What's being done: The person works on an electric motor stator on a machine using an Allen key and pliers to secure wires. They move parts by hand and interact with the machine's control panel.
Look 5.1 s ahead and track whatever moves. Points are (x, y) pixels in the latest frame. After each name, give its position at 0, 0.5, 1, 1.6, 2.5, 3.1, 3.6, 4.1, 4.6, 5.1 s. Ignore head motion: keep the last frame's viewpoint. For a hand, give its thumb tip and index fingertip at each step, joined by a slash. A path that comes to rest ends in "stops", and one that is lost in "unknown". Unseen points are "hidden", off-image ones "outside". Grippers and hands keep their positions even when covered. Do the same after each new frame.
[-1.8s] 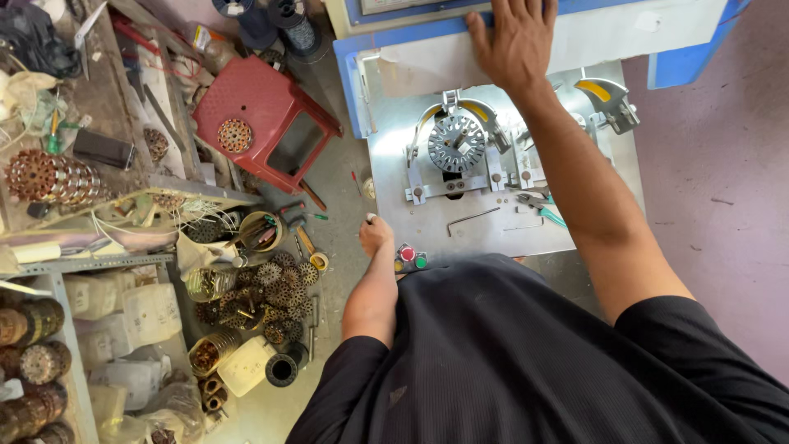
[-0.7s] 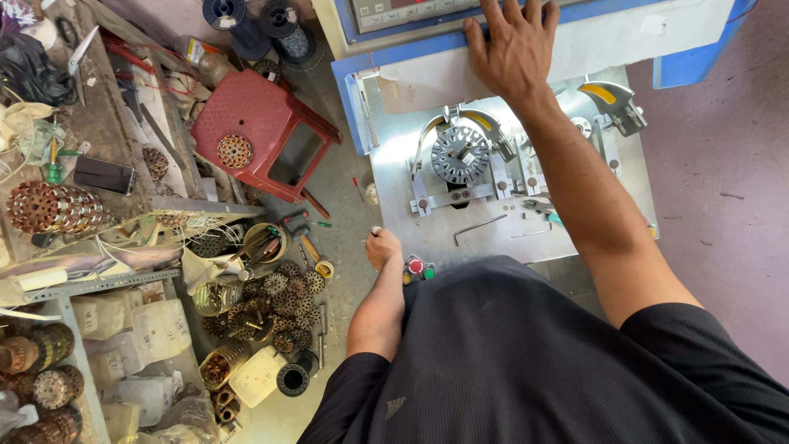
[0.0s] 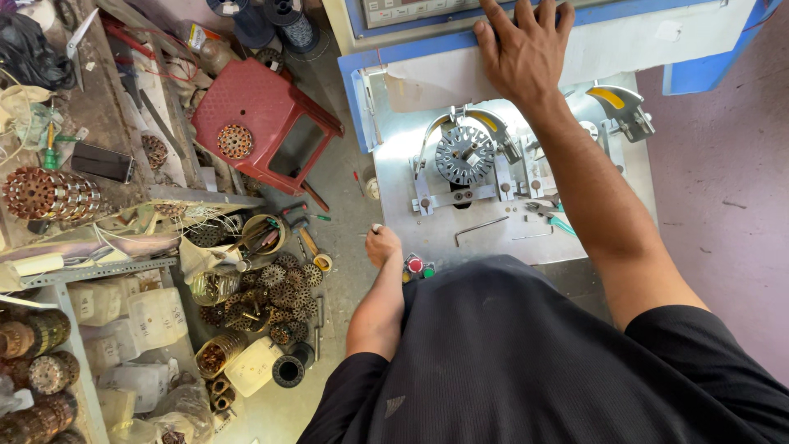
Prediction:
left hand: (371, 221)/(375, 226) (372, 222)/(374, 225) (372, 221)/(376, 227) (442, 108)/(433, 96) (454, 234)/(455, 227) (420, 272)/(420, 261) (423, 272)/(418, 258) (410, 272)/(409, 260) stops
right hand: (490, 26)/outside (489, 27)/outside (492, 13)/outside (490, 6)/outside (455, 183)/(457, 167) (500, 227)/(488, 227) (484, 234)/(485, 225) (478, 243)/(474, 227) (479, 228)/(476, 223) (477, 233)/(474, 225)

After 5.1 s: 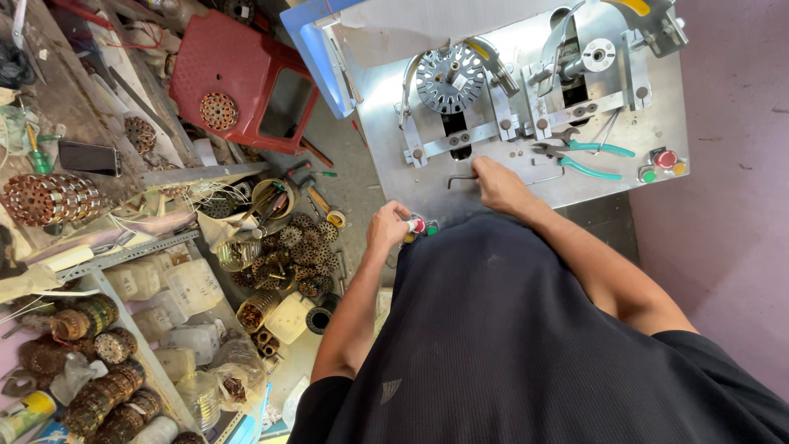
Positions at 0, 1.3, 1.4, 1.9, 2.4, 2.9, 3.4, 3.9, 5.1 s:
large Allen key: (471, 178) (393, 167) (393, 162) (383, 147) (370, 142) (373, 140) (359, 137) (380, 125) (358, 129)
left hand: (413, 225)/(405, 216) (396, 112)/(400, 107) (391, 104)/(397, 98) (397, 106)/(403, 100) (403, 113)/(409, 111) (404, 113)/(409, 111) (418, 117)/(434, 146) (421, 116)/(426, 140) (395, 100)/(409, 92)
right hand: (479, 181)/(476, 172) (405, 178)/(404, 184) (400, 169)/(399, 177) (400, 166)/(398, 174) (400, 159)/(397, 178) (405, 151)/(404, 176) (430, 125)/(403, 166) (442, 131)/(418, 167) (385, 131)/(389, 131)

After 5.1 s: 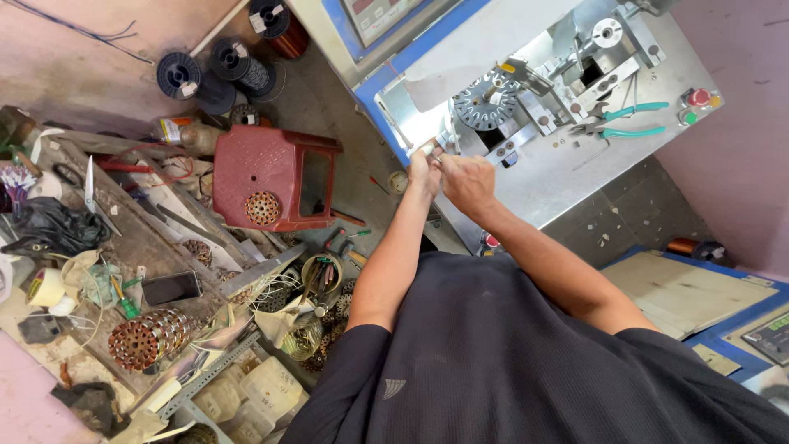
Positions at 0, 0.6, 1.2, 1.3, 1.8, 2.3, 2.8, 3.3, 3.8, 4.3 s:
large Allen key: (440, 162) hidden hidden hidden (503, 196) (487, 183) (474, 169) stops
curved metal wire guide with yellow stripe: (451, 118) (451, 118) (451, 118) (451, 118) (461, 104) stops
left hand: (432, 135)/(442, 124) (429, 118)/(443, 123) (420, 121)/(443, 114) (424, 115)/(449, 105) (438, 108)/(451, 105) (440, 116)/(444, 111) (450, 133)/(442, 111) stops
right hand: (439, 163)/(442, 162) (427, 158)/(428, 154) (425, 163)/(424, 153) (425, 165)/(426, 156) (518, 227)/(516, 208) (484, 201)/(480, 198) (472, 171)/(468, 158) (474, 160)/(456, 147) (469, 162)/(455, 154) (466, 155)/(460, 155)

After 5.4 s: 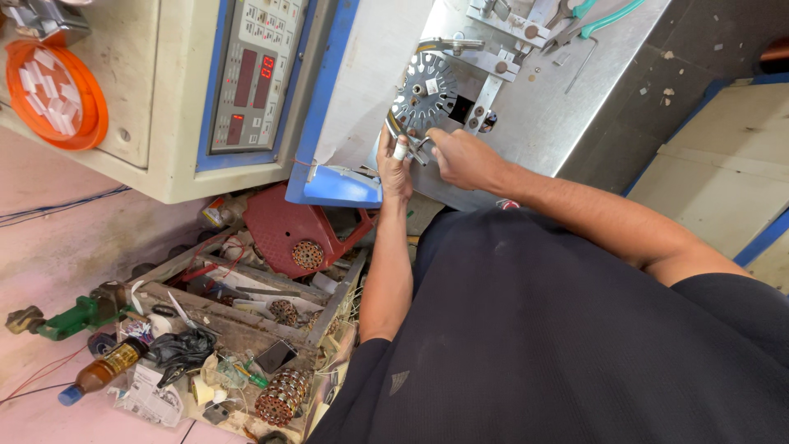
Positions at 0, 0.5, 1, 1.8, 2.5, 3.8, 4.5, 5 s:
large Allen key: (430, 139) (447, 147) (438, 142) (447, 153) (440, 152) (446, 164) (435, 147) (428, 142)
left hand: (404, 134)/(395, 110) (403, 131)/(394, 109) (401, 130)/(386, 107) (406, 131)/(390, 107) (420, 147)/(396, 111) (427, 151)/(399, 115) (422, 154)/(394, 118) (430, 151)/(393, 114)
right hand: (435, 152)/(432, 140) (456, 174)/(457, 162) (442, 149)/(435, 150) (438, 137)/(425, 144) (427, 141)/(422, 152) (433, 143)/(422, 142) (433, 158)/(430, 136) (412, 143)/(425, 140)

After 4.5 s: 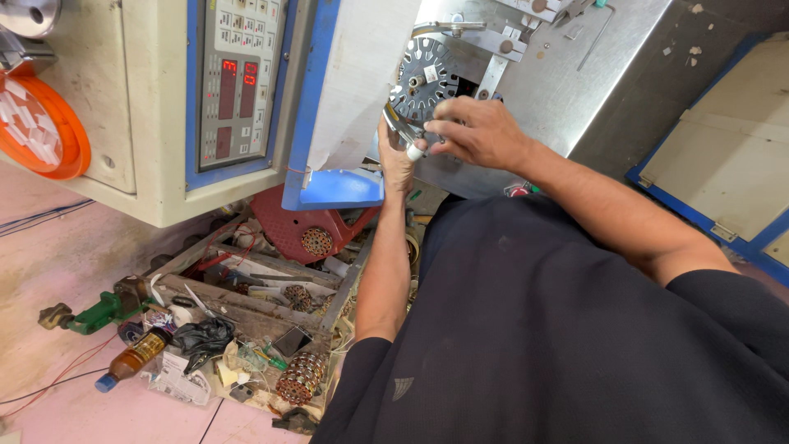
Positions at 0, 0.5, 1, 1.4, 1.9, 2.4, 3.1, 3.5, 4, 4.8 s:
large Allen key: (436, 138) (429, 131) (438, 137) (444, 138) (441, 137) (447, 131) (478, 170) (463, 157) (435, 134) (432, 138)
curved metal wire guide with yellow stripe: (396, 122) (394, 117) (389, 108) (389, 103) stops
left hand: (424, 143)/(394, 103) (433, 139)/(393, 99) (433, 135)/(388, 87) (435, 129)/(389, 84) (421, 126)/(387, 83) (427, 129)/(389, 88) (421, 133)/(381, 95) (422, 131)/(382, 91) (407, 120)/(399, 93) (404, 118)/(405, 99)
right hand: (435, 151)/(431, 126) (412, 134)/(427, 130) (425, 138)/(436, 131) (428, 124)/(438, 121) (431, 120)/(435, 115) (430, 124)/(430, 119) (488, 194)/(472, 160) (443, 167)/(458, 173) (413, 147)/(434, 154) (411, 148)/(435, 151)

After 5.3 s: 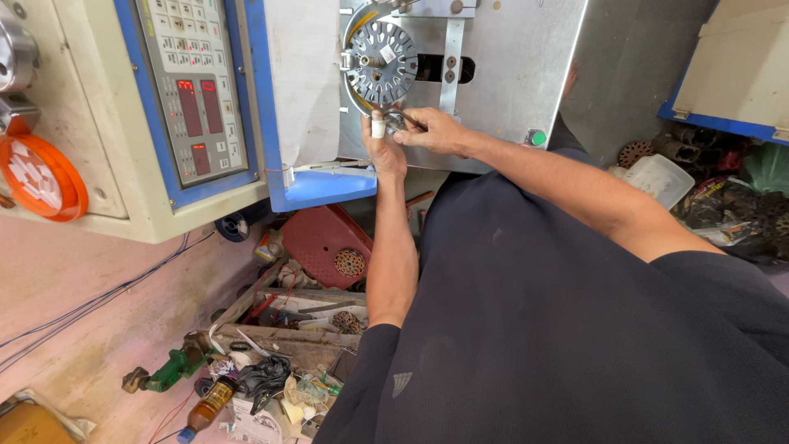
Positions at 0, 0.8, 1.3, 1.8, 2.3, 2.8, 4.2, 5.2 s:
large Allen key: (414, 122) (450, 138) (413, 138) (409, 134) (409, 135) (411, 133) (426, 138) (428, 141)
left hand: (374, 110)/(374, 92) (376, 107)/(371, 88) (379, 96)/(369, 77) stops
right hand: (396, 138)/(423, 133) (454, 146)/(441, 146) (428, 147)/(422, 141) (428, 146)/(431, 143) (424, 146)/(427, 141) (433, 145)/(432, 139) (446, 143)/(446, 104) (444, 144)/(447, 145)

